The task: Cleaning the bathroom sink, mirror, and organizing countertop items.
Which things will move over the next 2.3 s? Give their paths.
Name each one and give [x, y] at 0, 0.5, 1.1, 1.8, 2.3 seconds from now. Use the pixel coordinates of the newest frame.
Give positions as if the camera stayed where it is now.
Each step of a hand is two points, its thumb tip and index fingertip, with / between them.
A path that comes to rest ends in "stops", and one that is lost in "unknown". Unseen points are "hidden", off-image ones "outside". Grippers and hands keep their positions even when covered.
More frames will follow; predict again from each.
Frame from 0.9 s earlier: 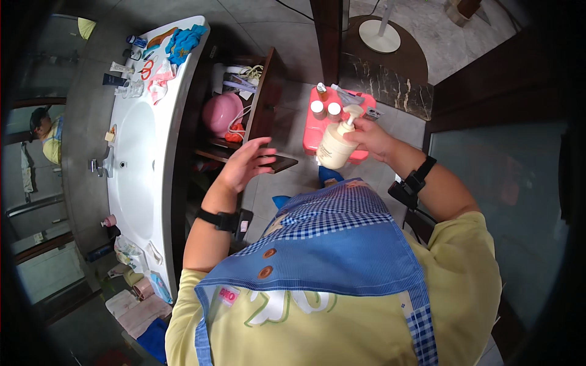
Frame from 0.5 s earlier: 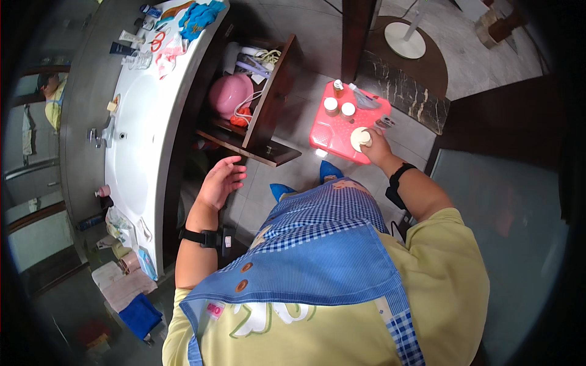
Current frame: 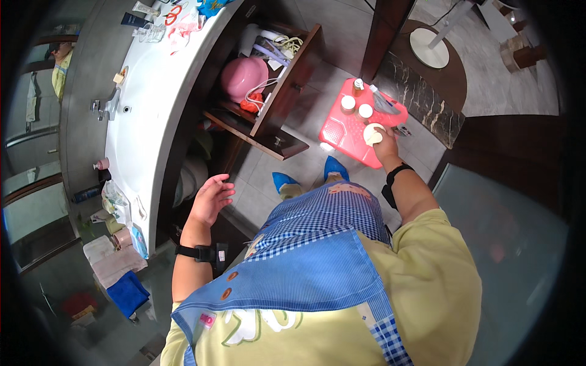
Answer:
left hand: [220, 182]/[227, 176] [221, 184]/[227, 178] [180, 180]/[184, 172] [134, 203]/[137, 195] [125, 201]/[126, 194]
right hand: [375, 141]/[375, 128] [380, 137]/[380, 121] [385, 146]/[386, 144] [158, 52]/[152, 43] [135, 17]/[134, 6]

